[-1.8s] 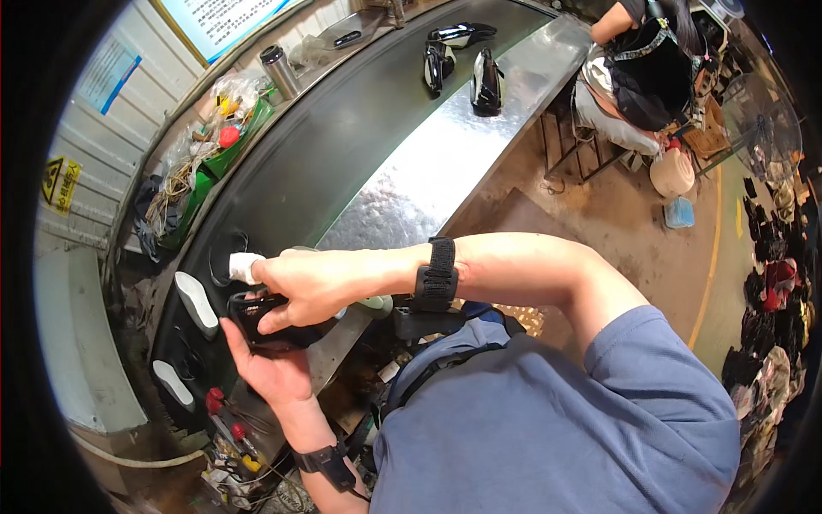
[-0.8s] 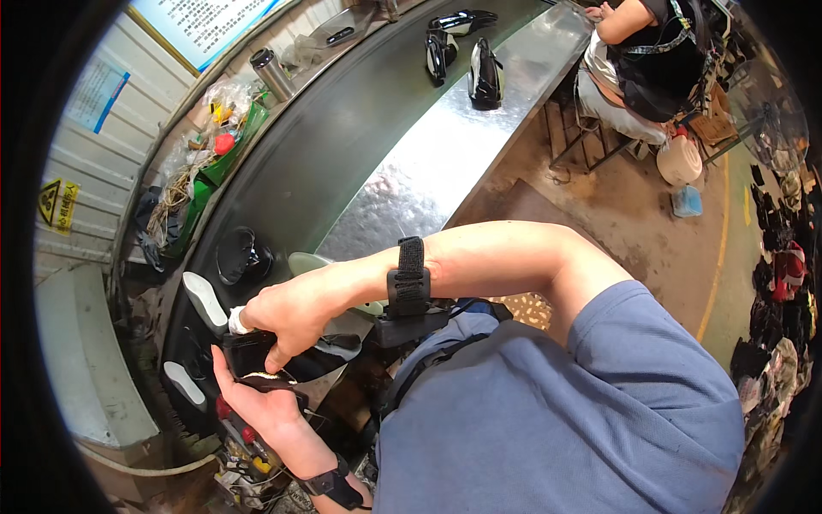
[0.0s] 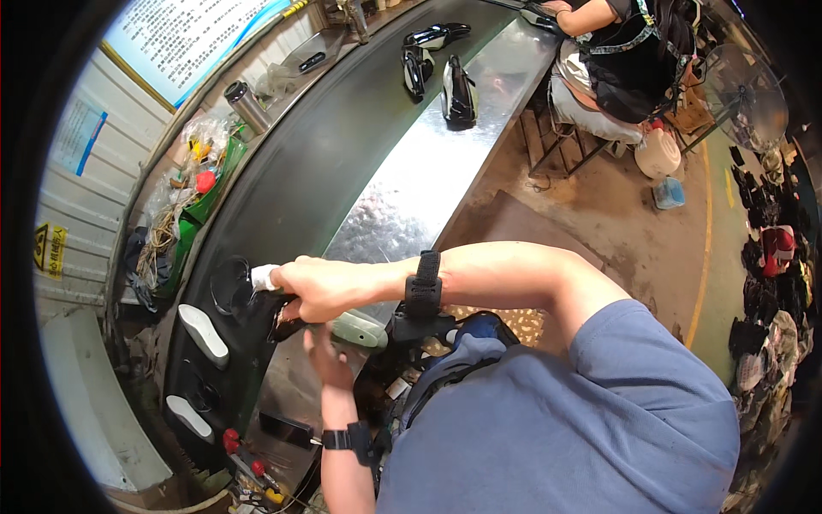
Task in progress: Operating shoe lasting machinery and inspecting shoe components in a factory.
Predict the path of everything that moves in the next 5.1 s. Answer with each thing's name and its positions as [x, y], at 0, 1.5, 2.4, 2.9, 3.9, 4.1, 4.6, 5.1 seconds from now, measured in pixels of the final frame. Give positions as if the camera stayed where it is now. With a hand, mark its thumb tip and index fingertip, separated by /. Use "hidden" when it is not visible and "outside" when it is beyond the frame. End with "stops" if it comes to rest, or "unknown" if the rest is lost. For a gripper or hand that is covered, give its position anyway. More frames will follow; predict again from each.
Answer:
black patent loafer upper: [290, 317] [352, 330] outside outside outside stops
green plastic shoe last: [356, 330] [389, 331] outside outside outside stops
left hand: [338, 338]/[309, 322] [320, 311]/[306, 325] outside outside outside outside outside outside
right hand: [292, 319]/[287, 303] [410, 342]/[377, 314] outside outside outside stops

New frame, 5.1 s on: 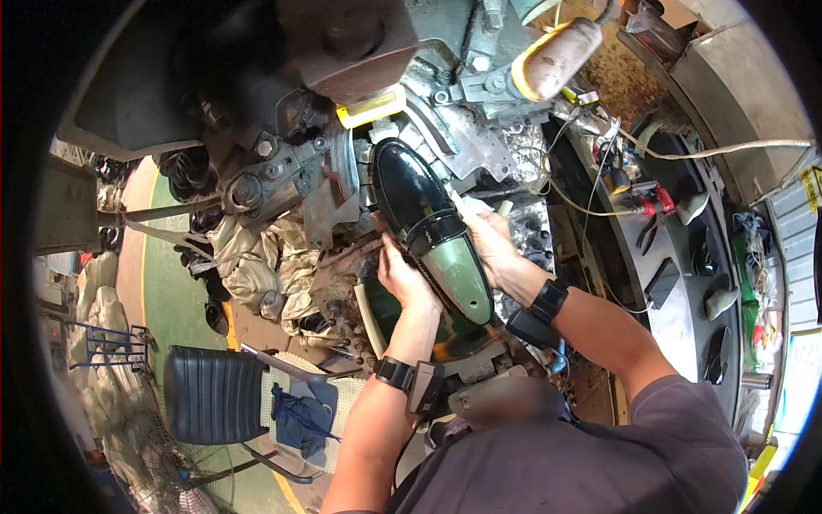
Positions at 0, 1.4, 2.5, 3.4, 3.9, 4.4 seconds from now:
black patent loafer upper: [715, 355] [715, 355] [722, 390] [718, 417] [723, 386] [728, 382]
green plastic shoe last: [721, 302] [721, 302] [721, 302] [679, 366] [694, 374] [694, 374]
left hand: [382, 235]/[399, 221] [477, 282]/[449, 241] [687, 317]/[687, 309] [662, 381]/[666, 396] [740, 370]/[736, 382] [757, 350]/[750, 364]
right hand: [456, 196]/[450, 203] [680, 380]/[680, 376] [718, 405]/[714, 402] [705, 423]/[703, 426] [728, 400]/[720, 405] [722, 426]/[723, 423]

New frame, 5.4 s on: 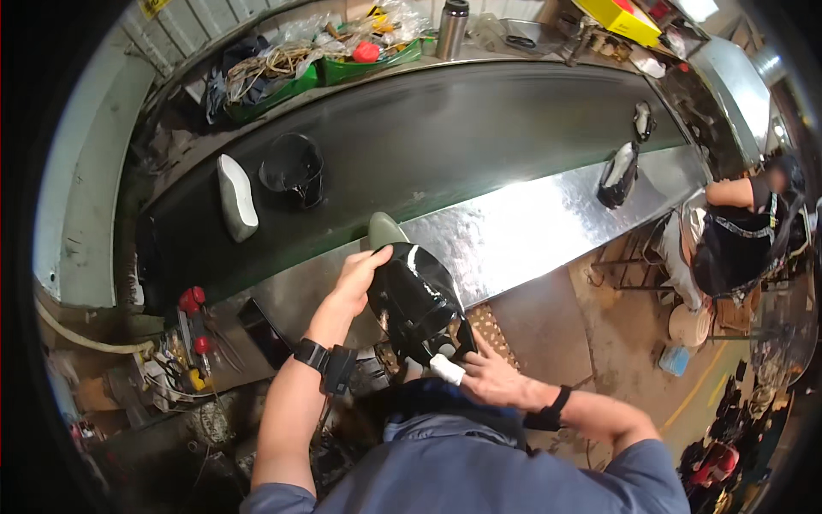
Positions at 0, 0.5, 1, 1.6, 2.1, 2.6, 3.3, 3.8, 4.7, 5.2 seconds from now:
black patent loafer upper: [417, 302] [405, 283] [394, 297] [321, 423] outside outside outside outside stops
green plastic shoe last: [389, 235] [435, 319] [436, 324] [410, 417] outside outside outside outside stops
left hand: [390, 248]/[398, 255] [369, 234]/[365, 237] [380, 254]/[359, 254] [261, 354]/[246, 360] outside outside outside outside outside outside
right hand: [466, 384]/[444, 367] [434, 345]/[448, 297] [444, 348]/[440, 300] [358, 355]/[339, 330] outside outside outside outside outside outside

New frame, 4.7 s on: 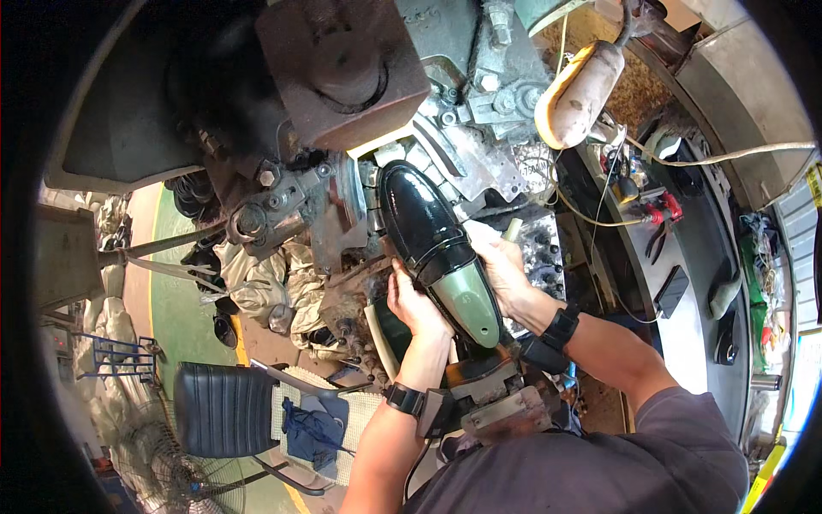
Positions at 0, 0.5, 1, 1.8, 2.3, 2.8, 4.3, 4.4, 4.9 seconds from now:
black patent loafer upper: hidden hidden hidden hidden hidden hidden [713, 418] [715, 420] [708, 452]
green plastic shoe last: hidden hidden hidden hidden hidden hidden [712, 402] [713, 417] [713, 452]
black patent loafer upper: [423, 225] [418, 222] [423, 221] [419, 226] [423, 217] [358, 223] hidden hidden hidden
green plastic shoe last: [467, 299] [459, 293] [467, 292] [462, 295] [454, 282] [400, 292] hidden hidden hidden
left hand: [394, 260]/[409, 249] [386, 260]/[404, 259] [404, 292]/[417, 299] [399, 257]/[433, 241] [405, 255]/[434, 249] [411, 361]/[416, 351] [685, 345]/[683, 353] [692, 355]/[687, 362] [679, 356]/[670, 354]
right hand: [468, 236]/[457, 234] [469, 237]/[479, 260] [480, 238]/[449, 261] [482, 247]/[446, 258] [491, 262]/[476, 267] [535, 334]/[538, 309] [713, 437]/[732, 407] [710, 430]/[719, 411] [706, 452]/[704, 447]

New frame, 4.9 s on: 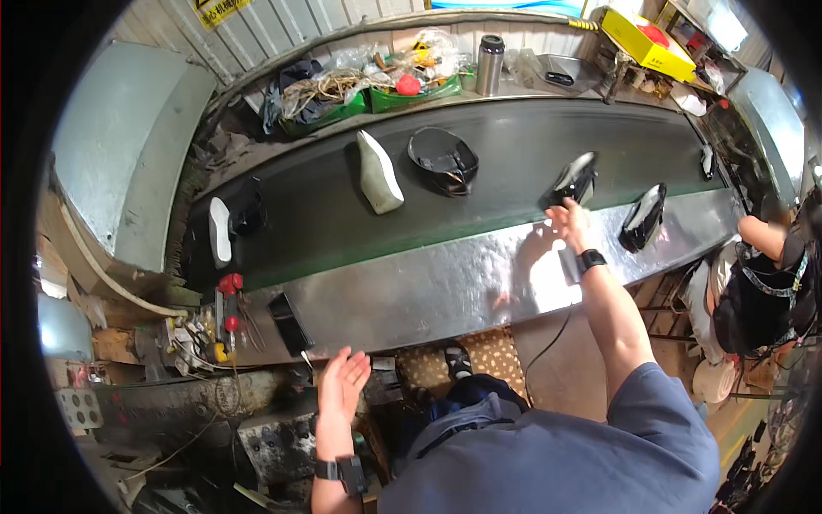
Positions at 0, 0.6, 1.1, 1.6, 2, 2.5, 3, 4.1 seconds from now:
black patent loafer upper: [573, 182] [593, 157] stops
black patent loafer upper: [443, 161] [469, 158] [491, 321] [514, 294] [430, 293] [356, 370] [360, 382] [429, 307]
green plastic shoe last: [378, 172] [378, 172] [392, 167] [402, 244] [398, 335] stops
left hand: [344, 351]/[352, 346] [334, 323]/[338, 321] [422, 193]/[382, 180] [389, 287]/[402, 266] [405, 329]/[426, 303] [267, 356]/[309, 355] [271, 361]/[286, 356] [400, 260]/[404, 263]
right hand: [568, 196]/[560, 197] [499, 185]/[503, 190] [541, 360]/[533, 349] [526, 334]/[531, 311] [447, 331]/[466, 287] [389, 440]/[396, 391] [407, 452]/[410, 413] [465, 383]/[458, 369]

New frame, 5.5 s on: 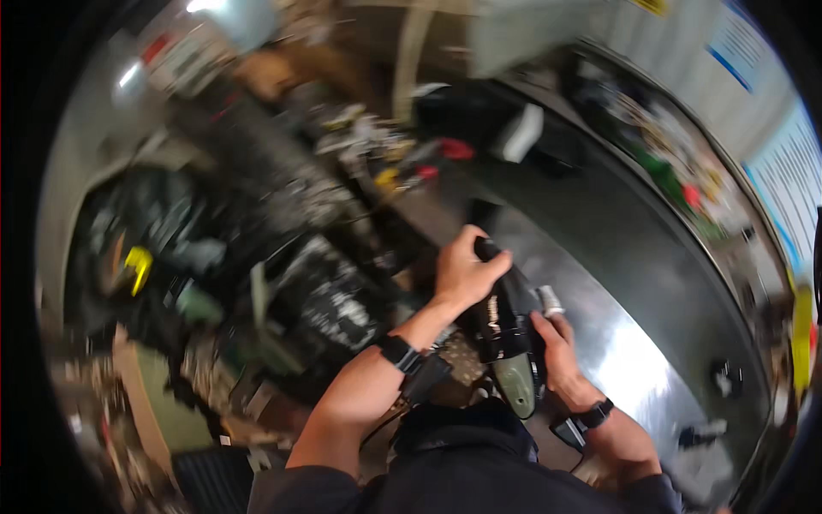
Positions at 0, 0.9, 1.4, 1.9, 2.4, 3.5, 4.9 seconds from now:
green plastic shoe last: [198, 303] [224, 374] hidden hidden hidden hidden hidden
black patent loafer upper: [501, 315] [206, 333] [197, 307] [210, 300] stops
green plastic shoe last: [514, 382] [140, 396] [144, 359] [161, 343] [167, 342] [166, 346] [157, 344]
left hand: [506, 253]/[485, 244] [239, 370]/[227, 354] [195, 339]/[203, 337] [213, 332]/[218, 329] [216, 332]/[222, 326] [214, 334]/[221, 320] [207, 330]/[215, 321]
right hand: [538, 311]/[529, 307] [221, 318]/[232, 320] [217, 297]/[221, 301] [228, 291]/[229, 295] [227, 292]/[228, 294] [227, 298]/[227, 299] [221, 289]/[224, 294]

